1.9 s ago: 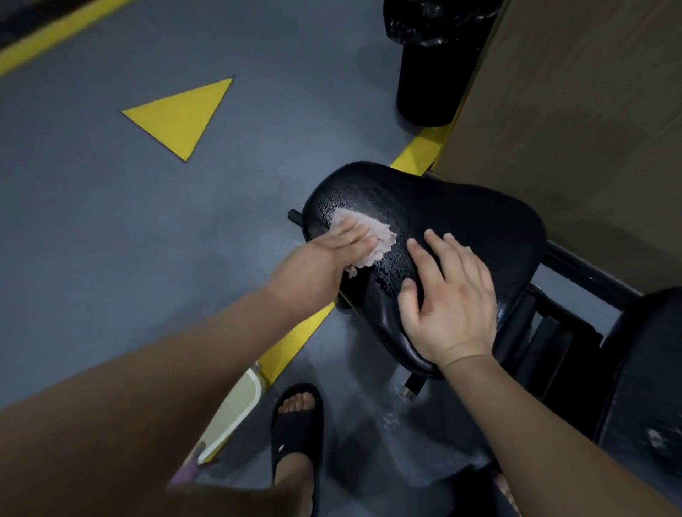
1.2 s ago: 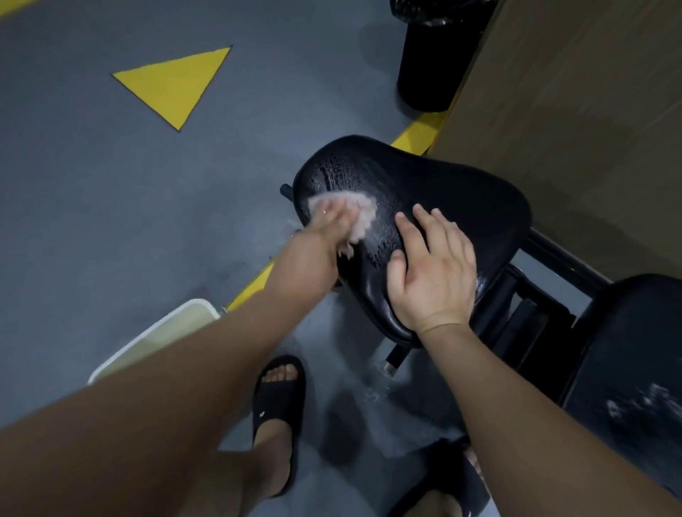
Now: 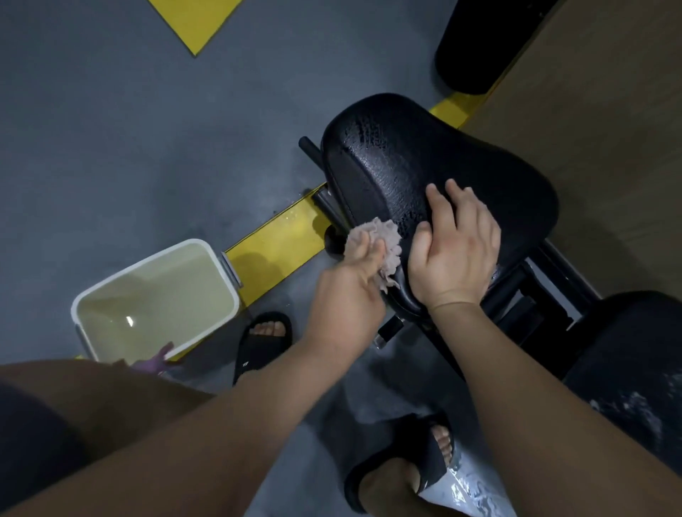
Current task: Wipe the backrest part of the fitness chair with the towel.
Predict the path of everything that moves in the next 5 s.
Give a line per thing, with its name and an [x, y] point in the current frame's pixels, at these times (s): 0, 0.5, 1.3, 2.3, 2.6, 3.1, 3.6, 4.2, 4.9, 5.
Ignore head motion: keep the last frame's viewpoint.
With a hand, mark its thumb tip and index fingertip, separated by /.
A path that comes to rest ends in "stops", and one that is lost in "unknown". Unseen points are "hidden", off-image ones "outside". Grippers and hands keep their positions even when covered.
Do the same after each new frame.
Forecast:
pale pink towel: [380, 243] [384, 249] [346, 181] [350, 126] [369, 106] [375, 102] [376, 103] [333, 125] [463, 135] [459, 128]
left hand: [357, 277]/[372, 239] [377, 272]/[382, 236] [334, 172]/[332, 177] [337, 123]/[341, 101] [365, 93]/[374, 105] [380, 91]/[378, 109] [381, 94]/[372, 112] [336, 115]/[337, 127] [462, 126]/[455, 137] [461, 125]/[447, 133]
right hand: [432, 223]/[439, 188] [432, 224]/[432, 188] [420, 209]/[428, 172] [420, 211]/[432, 173] [422, 209]/[436, 174] stops

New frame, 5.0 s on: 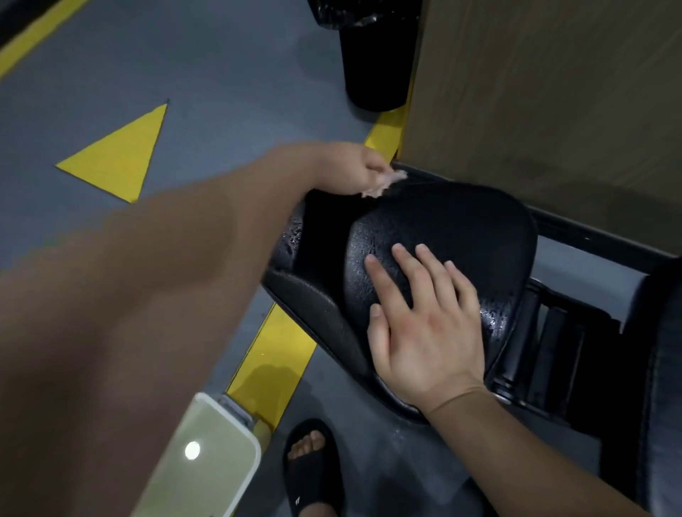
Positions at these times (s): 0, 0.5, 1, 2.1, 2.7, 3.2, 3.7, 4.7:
pale pink towel: [384, 182] [368, 180] [352, 178] [300, 304] [352, 363] [387, 393] [483, 411] [448, 349]
left hand: [384, 179]/[374, 193] [374, 177]/[358, 187] [356, 171]/[350, 182] [297, 301]/[296, 300] [350, 371]/[323, 348] [404, 407]/[348, 376] [473, 435]/[456, 343] [376, 382]/[377, 308]
right hand: [383, 301]/[381, 254] [383, 303]/[382, 256] [384, 303]/[382, 257] [382, 306]/[377, 258] [449, 351]/[422, 309] [544, 461]/[508, 446] [567, 470]/[536, 455] [461, 376]/[434, 344]

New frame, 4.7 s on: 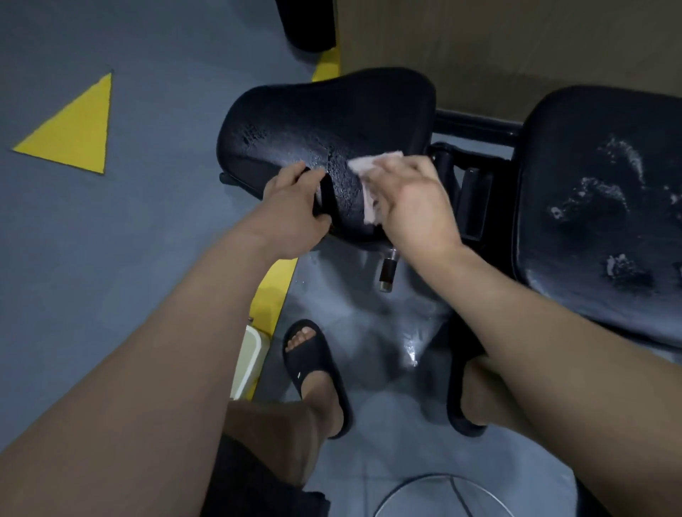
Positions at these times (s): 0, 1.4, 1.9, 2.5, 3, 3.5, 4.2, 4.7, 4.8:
pale pink towel: [371, 176] [426, 176] [416, 179] [383, 194] [410, 222] [390, 253] [356, 255] [420, 194] [418, 199]
left hand: [324, 212]/[317, 162] [374, 212]/[373, 156] [373, 210]/[372, 153] [375, 211]/[372, 153] [373, 211]/[374, 153] [373, 212]/[370, 155] [369, 211]/[370, 155] [377, 168]/[371, 140] [376, 144]/[372, 119]
right hand: [382, 193]/[362, 177] [430, 174]/[427, 158] [424, 190]/[415, 169] [410, 207]/[387, 189] [413, 221]/[411, 225] [398, 246]/[397, 250] [367, 245]/[367, 254] [422, 191]/[418, 204] [415, 201]/[411, 204]

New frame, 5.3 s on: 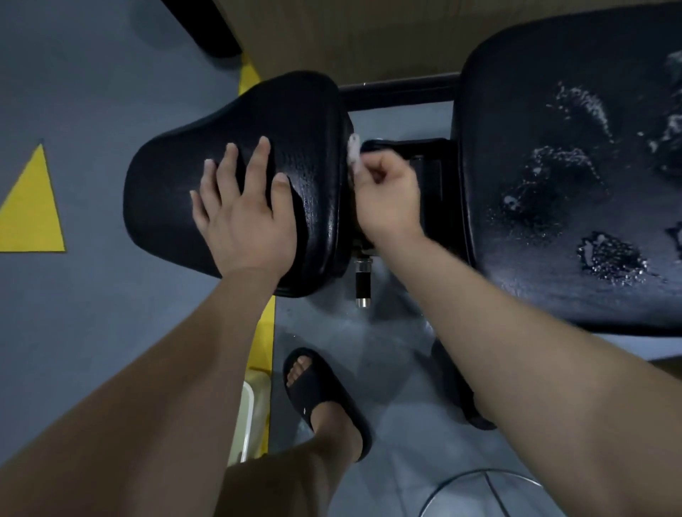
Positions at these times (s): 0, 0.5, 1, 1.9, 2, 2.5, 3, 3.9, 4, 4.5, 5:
pale pink towel: [354, 152] [343, 125] [325, 64] [223, 78] [217, 76] [214, 87] [212, 97] [252, 64] [222, 89] [236, 69] [282, 53]
left hand: [276, 177]/[260, 141] [270, 182]/[249, 143] [271, 186]/[246, 149] stops
right hand: [353, 158]/[350, 172] [345, 122]/[348, 151] [341, 73]/[331, 80] [249, 89]/[249, 105] [248, 85]/[250, 100] [201, 112]/[224, 125] [218, 107]/[217, 117] [253, 84]/[245, 91] [235, 95]/[239, 99] [244, 74]/[253, 85] [303, 69]/[303, 78]

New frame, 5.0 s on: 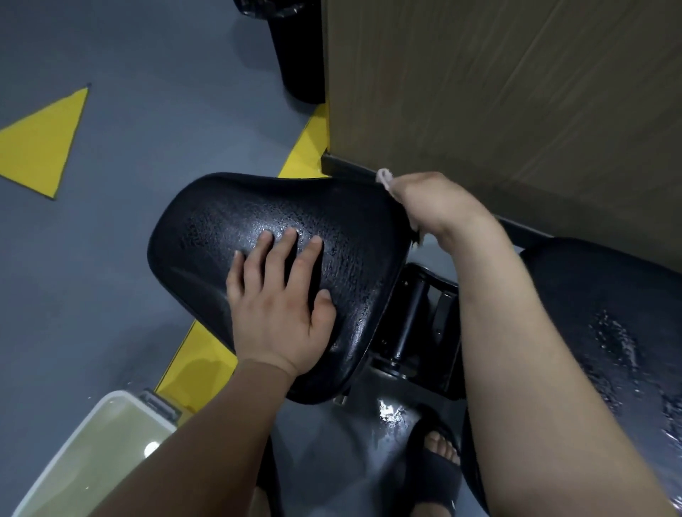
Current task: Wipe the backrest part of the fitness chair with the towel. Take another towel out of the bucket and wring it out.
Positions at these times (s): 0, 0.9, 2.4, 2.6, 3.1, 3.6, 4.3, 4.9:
pale pink towel: [386, 180] [373, 183] [529, 306] [567, 331] stops
purple towel: outside outside outside outside outside outside [84, 494] [49, 395]
left hand: [318, 288]/[310, 240] [318, 288]/[309, 241] [318, 294]/[310, 249] [312, 292]/[308, 249] outside outside outside outside
right hand: [390, 187]/[386, 196] [384, 203]/[368, 185] [567, 332]/[554, 314] [483, 345]/[467, 321] [169, 475]/[166, 472] outside outside outside

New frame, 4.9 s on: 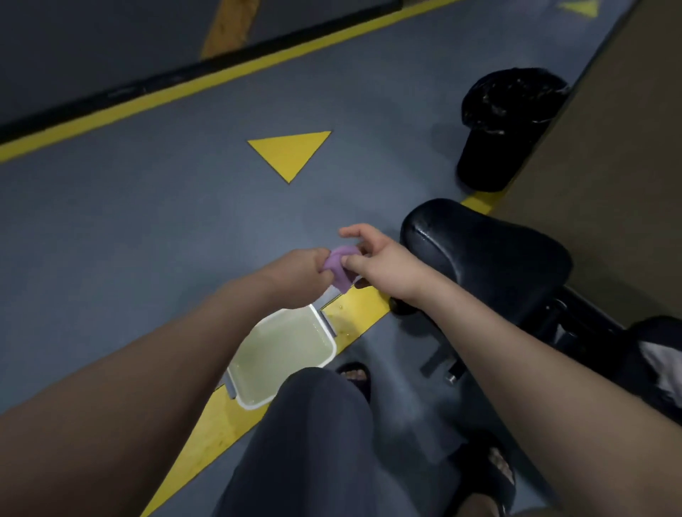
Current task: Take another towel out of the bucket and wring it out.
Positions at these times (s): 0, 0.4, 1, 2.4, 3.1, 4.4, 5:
purple towel: [340, 265] [261, 287] [242, 303] [244, 304] hidden hidden [250, 313]
left hand: [328, 270]/[329, 276] [256, 286]/[262, 304] [260, 325]/[258, 310] [265, 332]/[244, 315] [234, 295]/[232, 300] [243, 299]/[239, 296] [242, 323]/[238, 322]
right hand: [343, 258]/[338, 240] [278, 282]/[273, 277] [254, 291]/[257, 289] [266, 303]/[263, 293] [256, 312]/[260, 307] [255, 315]/[259, 306] [250, 332]/[266, 323]

